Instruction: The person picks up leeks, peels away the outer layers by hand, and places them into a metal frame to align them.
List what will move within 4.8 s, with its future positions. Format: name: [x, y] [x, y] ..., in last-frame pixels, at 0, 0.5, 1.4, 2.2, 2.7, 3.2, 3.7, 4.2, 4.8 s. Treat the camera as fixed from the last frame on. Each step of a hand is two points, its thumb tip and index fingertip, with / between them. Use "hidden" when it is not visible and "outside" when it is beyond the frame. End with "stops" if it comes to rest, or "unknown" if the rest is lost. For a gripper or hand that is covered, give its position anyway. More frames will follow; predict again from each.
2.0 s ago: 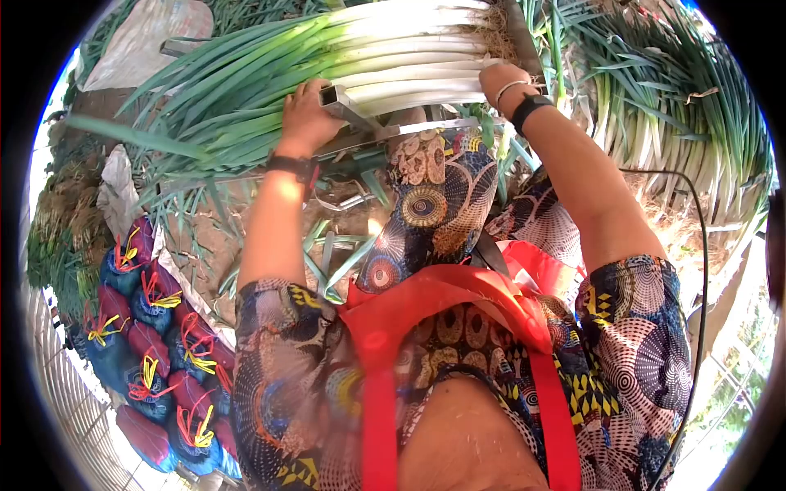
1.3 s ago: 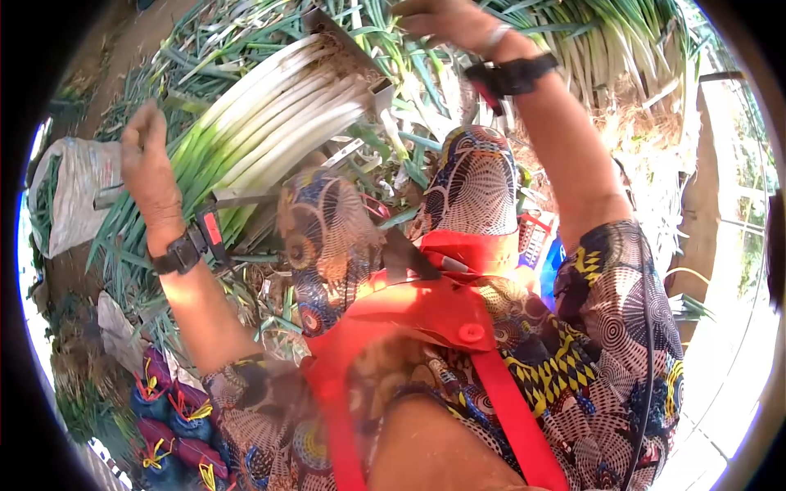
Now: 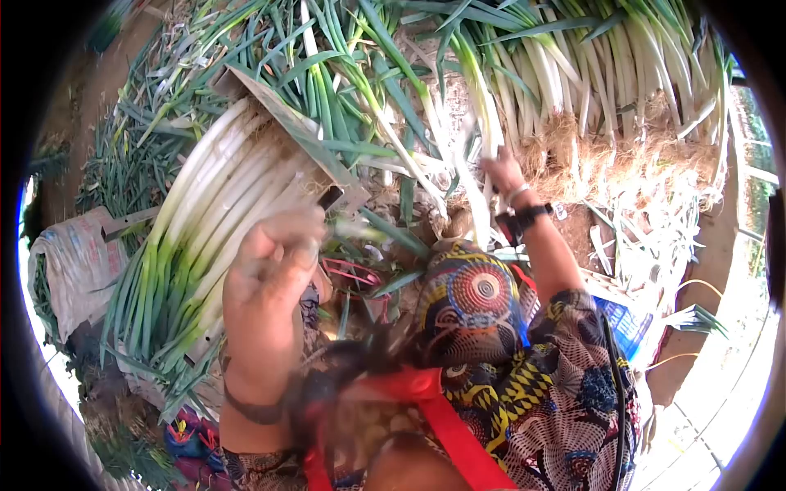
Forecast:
long leek with loose white skin: [488, 113] [507, 144] [342, 249] [316, 270] [339, 256] [271, 247] [208, 273] [143, 288] [184, 246]
left hand: [308, 248]/[312, 226] [320, 219]/[324, 200] [237, 243]/[265, 211] [225, 241]/[255, 225] [383, 297]/[382, 242] [287, 249]/[276, 229] [158, 301]/[142, 284] [133, 336]/[134, 329] [159, 297]/[162, 293]
right hand: [485, 164]/[492, 158] [535, 176]/[504, 171] [481, 294]/[458, 285] [392, 309]/[390, 272] [431, 300]/[431, 261] [660, 202]/[649, 181] [432, 274]/[417, 241] [214, 209]/[204, 194] [249, 142]/[256, 136]

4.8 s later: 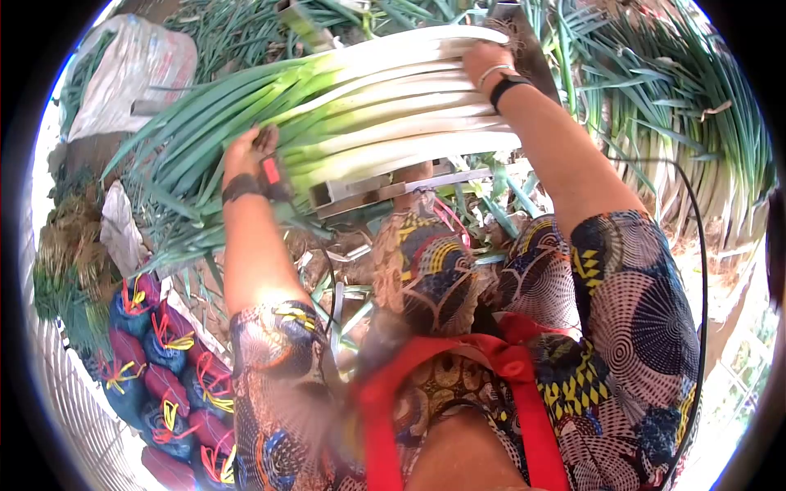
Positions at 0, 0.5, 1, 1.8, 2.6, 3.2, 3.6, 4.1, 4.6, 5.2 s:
long leek with loose white skin: [338, 93] [357, 91] hidden hidden hidden hidden hidden hidden hidden hidden
pair of thick leeks: hidden hidden [632, 167] [596, 159] [648, 217] [541, 111] [516, 98] [232, 163] [325, 89] [324, 88]
left hand: [254, 126]/[257, 126] [239, 135]/[245, 133] [659, 162]/[644, 143] [621, 169]/[610, 162] [681, 189]/[657, 181] [589, 85]/[570, 42] [521, 45]/[523, 33] [92, 242]/[108, 188] [296, 140]/[275, 106] [305, 119]/[294, 98]
right hand: [473, 61]/[476, 61] [521, 58]/[506, 46] [636, 196]/[631, 196] [570, 205]/[576, 203] [615, 351]/[627, 293] [639, 261]/[638, 244] [617, 252]/[604, 233] [427, 177]/[413, 119] [478, 69]/[473, 55] [434, 93]/[447, 61]

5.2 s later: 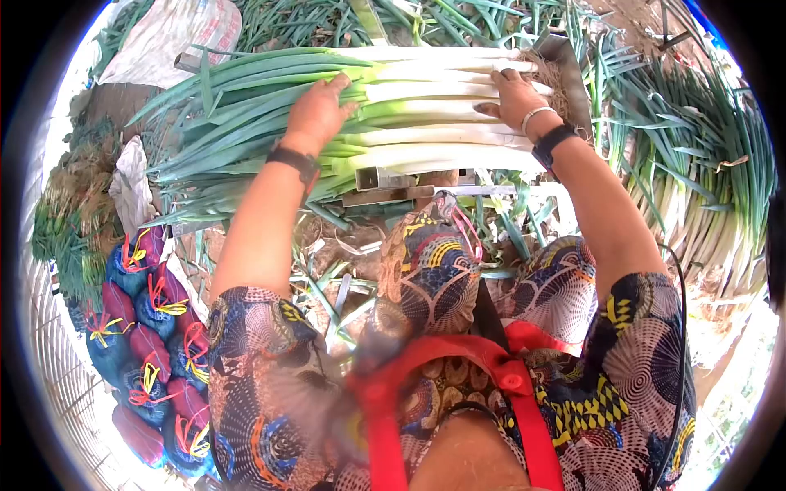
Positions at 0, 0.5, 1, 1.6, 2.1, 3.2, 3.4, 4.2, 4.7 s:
pair of thick leeks: [375, 80] [376, 70] [357, 74] hidden hidden hidden hidden hidden hidden
slender leek: hidden hidden hidden hidden [625, 189] [625, 188] [606, 194] [583, 151] [547, 162]
pair of leeks with loose skins: hidden hidden hidden hidden [668, 206] [668, 206] [668, 206] [668, 206] [605, 203]
left hand: [353, 105]/[346, 83] [372, 67]/[368, 52] [236, 126]/[235, 125] [647, 278]/[670, 211] [629, 217]/[631, 204] [636, 181]/[625, 177] [630, 170]/[613, 168] [622, 148]/[617, 137] [604, 80]/[609, 93]
right hand: [480, 105]/[496, 77] [482, 104]/[491, 73] [483, 104]/[481, 71] [519, 70]/[517, 59] [609, 224]/[610, 226] [633, 211]/[623, 201] [620, 247]/[612, 232] [618, 191]/[609, 195] [592, 223]/[591, 229]

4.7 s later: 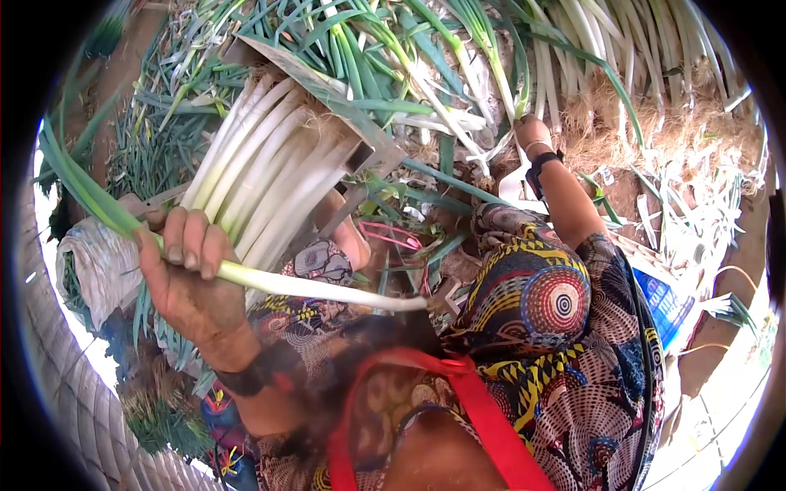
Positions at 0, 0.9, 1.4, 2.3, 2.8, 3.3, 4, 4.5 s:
slender leek: [239, 275] [201, 269] [233, 232] [261, 225] [208, 232] [196, 270] [178, 454] [214, 458]
pair of leeks with loose skins: [511, 86] [438, 57] [465, 56] [294, 331] [215, 245] [169, 292] [163, 479] [205, 474]
left hand: [139, 232]/[154, 224] [160, 235]/[178, 237] [172, 219]/[185, 225] [190, 268]/[197, 191] [146, 253]/[143, 230] [140, 290]/[141, 253] outside outside
right hand: [515, 118]/[523, 123] [455, 118]/[464, 111] [502, 124]/[496, 126] [467, 370]/[468, 343] [612, 195]/[617, 181] [340, 288]/[317, 225] [219, 450]/[201, 434] [247, 419]/[215, 424]

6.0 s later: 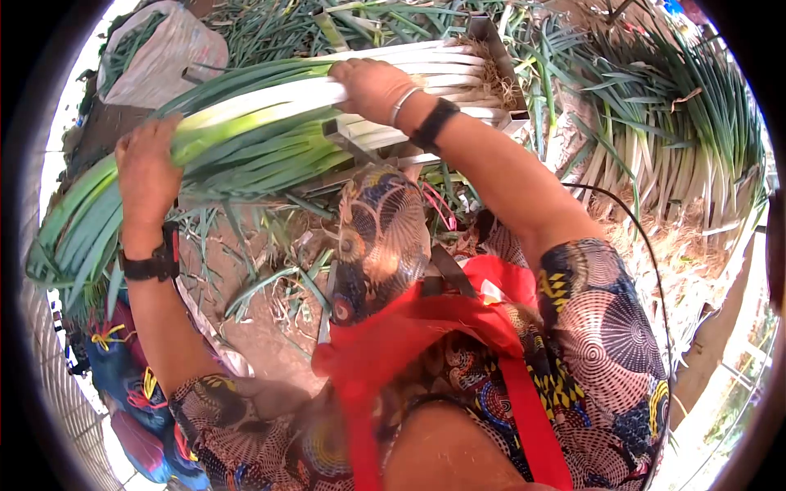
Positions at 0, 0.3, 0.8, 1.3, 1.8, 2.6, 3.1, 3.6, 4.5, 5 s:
slender leek: [215, 133] [344, 90] [357, 88] hidden hidden hidden hidden hidden hidden hidden
pair of leeks with loose skins: [221, 115] [350, 75] [360, 72] hidden hidden hidden hidden hidden hidden hidden
leek with spreading leaves: hidden hidden hidden hidden [527, 63] [610, 89] [433, 46] [350, 80] [332, 85] [332, 85]
left hand: [172, 160]/[175, 114] [315, 125]/[315, 93] [325, 120]/[328, 98] [322, 123]/[329, 97] [315, 127]/[319, 102] [383, 39]/[393, 24] [343, 41]/[378, 17] [297, 100]/[313, 82] [202, 121]/[206, 110] [255, 144]/[251, 147]
right hand: [345, 103]/[339, 77] [453, 90]/[452, 72] [448, 87]/[451, 76] [538, 49]/[535, 53] [502, 74]/[508, 80] [591, 87]/[608, 76] [540, 97]/[537, 78] [451, 66]/[452, 67] [450, 77]/[453, 79] [450, 75]/[454, 78]

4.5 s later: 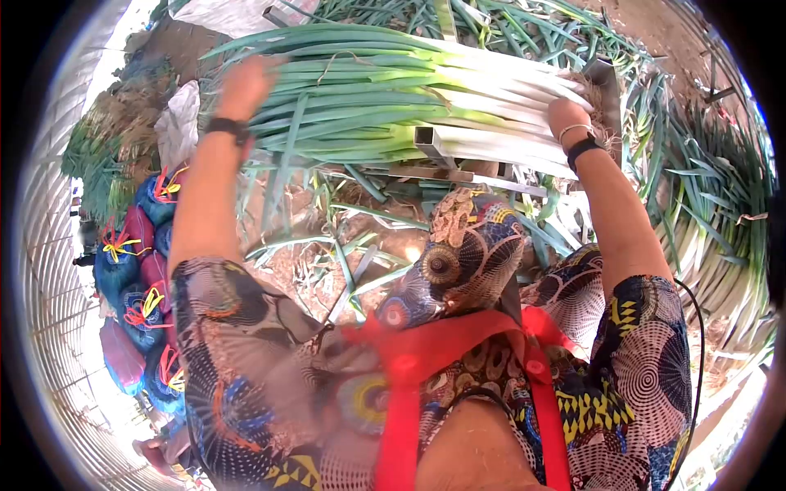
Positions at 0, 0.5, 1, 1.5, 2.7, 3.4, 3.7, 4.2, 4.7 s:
thick leek with long white stalk: hidden hidden hidden hidden [646, 146] [503, 68] [427, 49] [385, 41] [424, 50]
left hand: [275, 72]/[282, 59] [330, 113]/[324, 113] [178, 76]/[164, 67] [401, 89]/[399, 57] [709, 178]/[693, 177] unknown
right hand: [554, 111]/[556, 114] [555, 109]/[557, 112] [555, 110]/[556, 114] [591, 84]/[587, 86] [708, 203]/[683, 189] unknown

